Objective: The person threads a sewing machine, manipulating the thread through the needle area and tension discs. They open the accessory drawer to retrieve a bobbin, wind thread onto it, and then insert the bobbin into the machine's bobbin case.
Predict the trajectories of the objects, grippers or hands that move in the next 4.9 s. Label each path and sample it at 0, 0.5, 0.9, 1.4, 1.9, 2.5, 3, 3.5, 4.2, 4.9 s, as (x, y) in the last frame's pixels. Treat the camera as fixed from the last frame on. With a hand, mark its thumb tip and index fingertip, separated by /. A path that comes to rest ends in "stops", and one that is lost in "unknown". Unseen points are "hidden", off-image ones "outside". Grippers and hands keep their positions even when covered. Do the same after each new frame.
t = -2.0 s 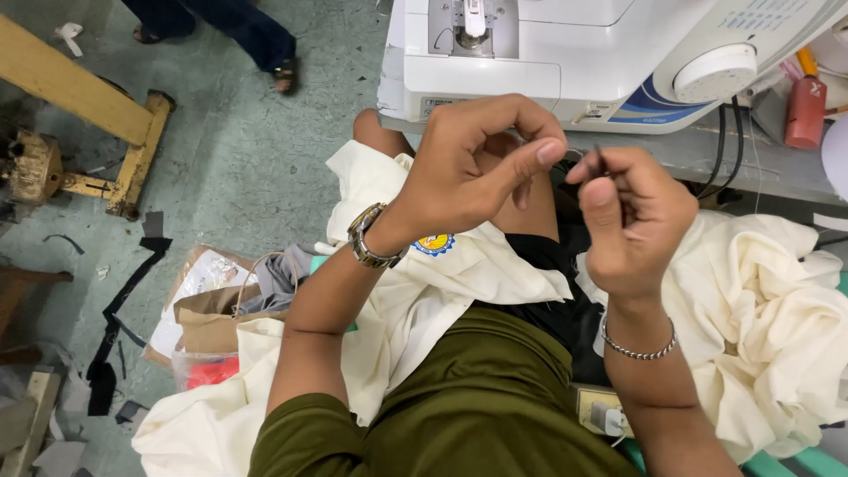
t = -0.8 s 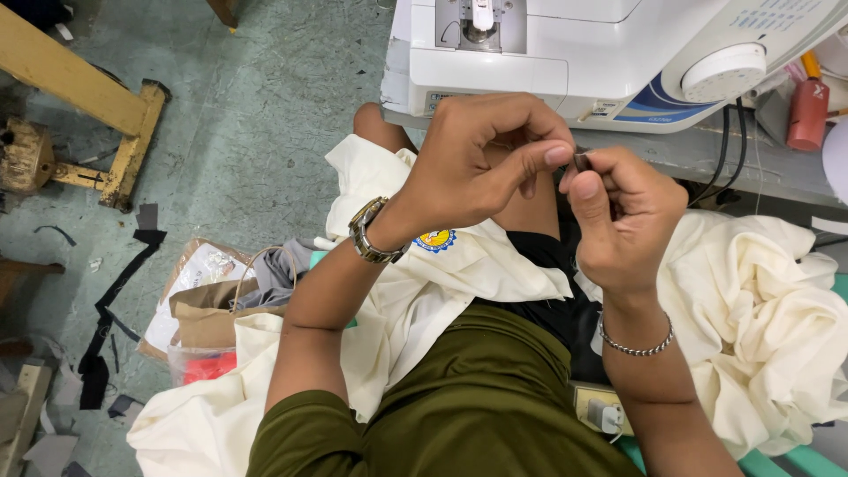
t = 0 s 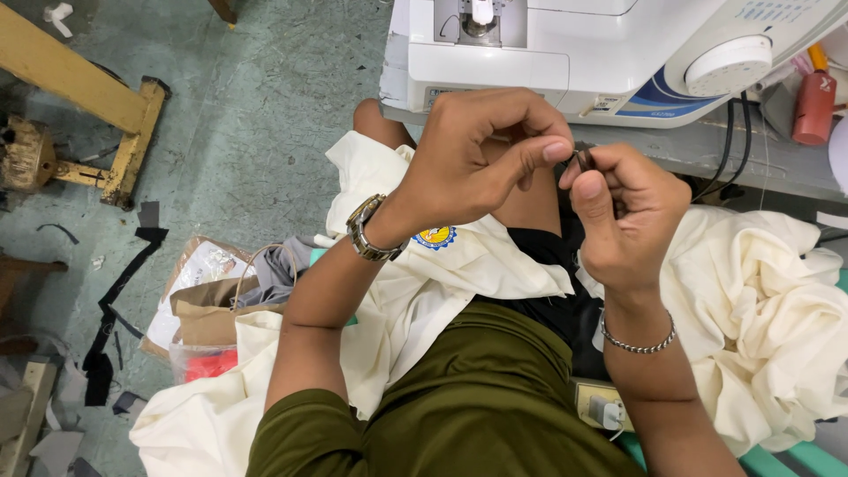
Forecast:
red-handled thread snips: (583, 160) (740, 123) (808, 107) (801, 133) (788, 129) stops
white sewing thread: (576, 148) hidden hidden hidden (476, 145) (492, 184) (499, 171) hidden hidden hidden
left hand: (570, 139)/(562, 158) (496, 79)/(485, 97) (439, 104)/(434, 121) (446, 168)/(441, 180) (466, 202)/(453, 211) (488, 189)/(485, 200) (488, 180)/(499, 181) (443, 137)/(456, 138) (474, 8)/(475, 16) outside/(478, 19)
right hand: (587, 175)/(567, 182) (838, 109)/(795, 104) (794, 115)/(806, 109) (800, 126)/(824, 100) (711, 98)/(708, 92) (489, 184)/(494, 174) (502, 156)/(516, 167) (497, 138)/(487, 147) (550, 28)/(541, 31) outside

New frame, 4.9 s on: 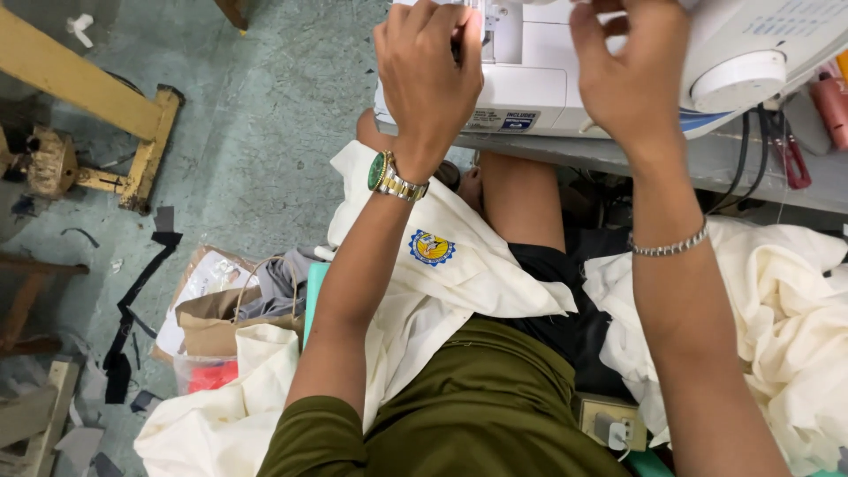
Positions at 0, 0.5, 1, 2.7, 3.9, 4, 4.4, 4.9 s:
right hand: outside/(570, 4) outside/(570, 27) outside/(557, 33) unknown

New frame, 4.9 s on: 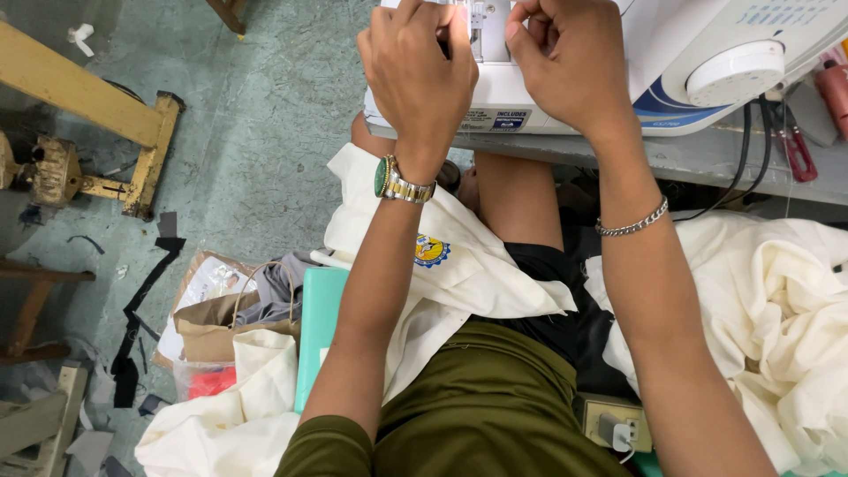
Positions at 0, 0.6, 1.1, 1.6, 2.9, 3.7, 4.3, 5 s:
white sewing thread: hidden hidden hidden (463, 80) (504, 136) (508, 105) (511, 81) hidden
left hand: (447, 16)/(443, 46) (440, 16)/(444, 42) (436, 18)/(439, 37) (459, 19)/(454, 30) (465, 14)/(450, 28) (454, 17)/(447, 32) stops
right hand: (517, 29)/(520, 38) (517, 32)/(519, 39) (515, 32)/(517, 42) (496, 14)/(510, 37) stops

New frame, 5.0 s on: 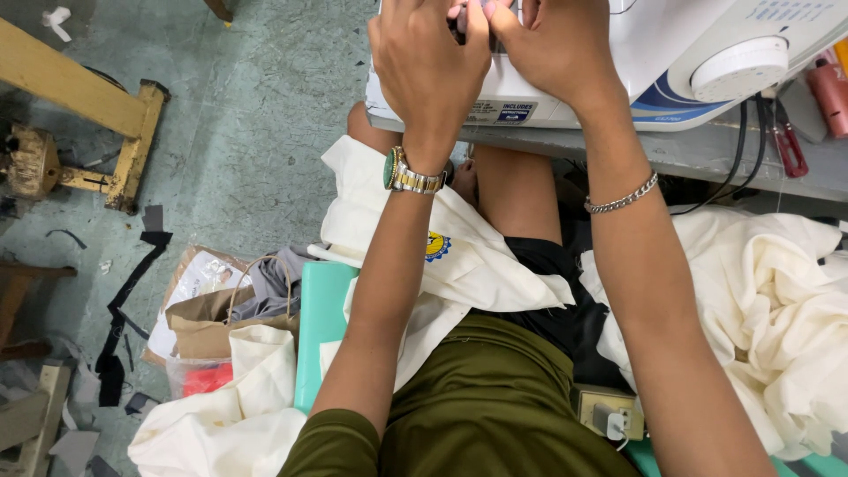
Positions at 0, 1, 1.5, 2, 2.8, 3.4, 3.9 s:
left hand: (465, 4)/(455, 15) (461, 14)/(456, 16) (464, 19)/(457, 21) (472, 29)/(463, 8) (476, 24)/(472, 2) (518, 63)/(522, 64) (515, 82)/(516, 88)

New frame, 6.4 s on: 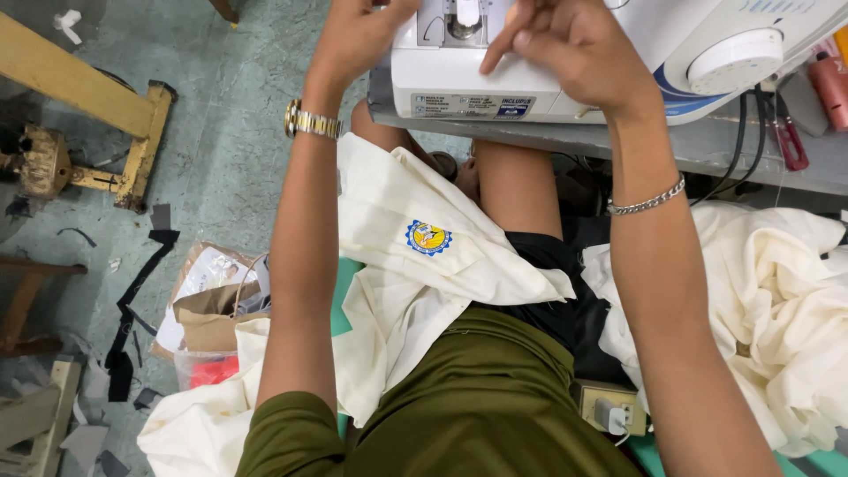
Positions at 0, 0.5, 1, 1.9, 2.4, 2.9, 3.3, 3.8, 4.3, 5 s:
red-handled thread snips: (788, 138) (788, 138) (788, 138) (788, 138) (788, 138) (788, 138) (788, 138) (802, 141) (705, 109) (507, 44)
small metal needle plate: (465, 36) (465, 36) (465, 36) (455, 42) (456, 40) (445, 85) (399, 104) (380, 154) hidden hidden
left hand: outside (467, 64)/(458, 40) (473, 68)/(451, 35) (476, 69)/(449, 26) (475, 68)/(447, 29) (443, 88)/(438, 87) (401, 106)/(376, 141) (403, 124)/(364, 159) (391, 112)/(367, 137) (392, 117)/(372, 140)
right hand: (511, 40)/(513, 36) outside outside/(524, 12) (477, 61)/(481, 42) (479, 70)/(479, 49) (559, 131)/(552, 123) (806, 123)/(803, 113) (777, 138)/(798, 130) outside/(844, 155) (507, 47)/(523, 48)

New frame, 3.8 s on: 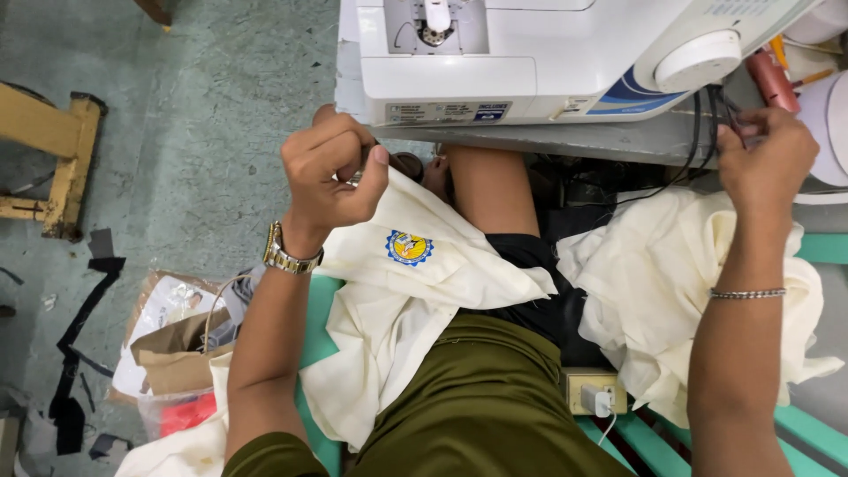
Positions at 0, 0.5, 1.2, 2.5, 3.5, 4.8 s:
red-handled thread snips: (746, 131) (663, 113) (452, 66) (439, 65) (452, 57) (547, 161)
small metal needle plate: (355, 175) hidden hidden hidden hidden (406, 87)
left hand: (377, 142)/(338, 181) (362, 129)/(338, 157) (360, 132)/(342, 157) (360, 134)/(341, 157) (365, 139)/(345, 161) (419, 94)/(399, 88)
right hand: (721, 128)/(738, 120) (791, 141)/(784, 144) (474, 54)/(490, 55) (458, 46)/(470, 56) (462, 35)/(481, 51) (553, 144)/(561, 119)

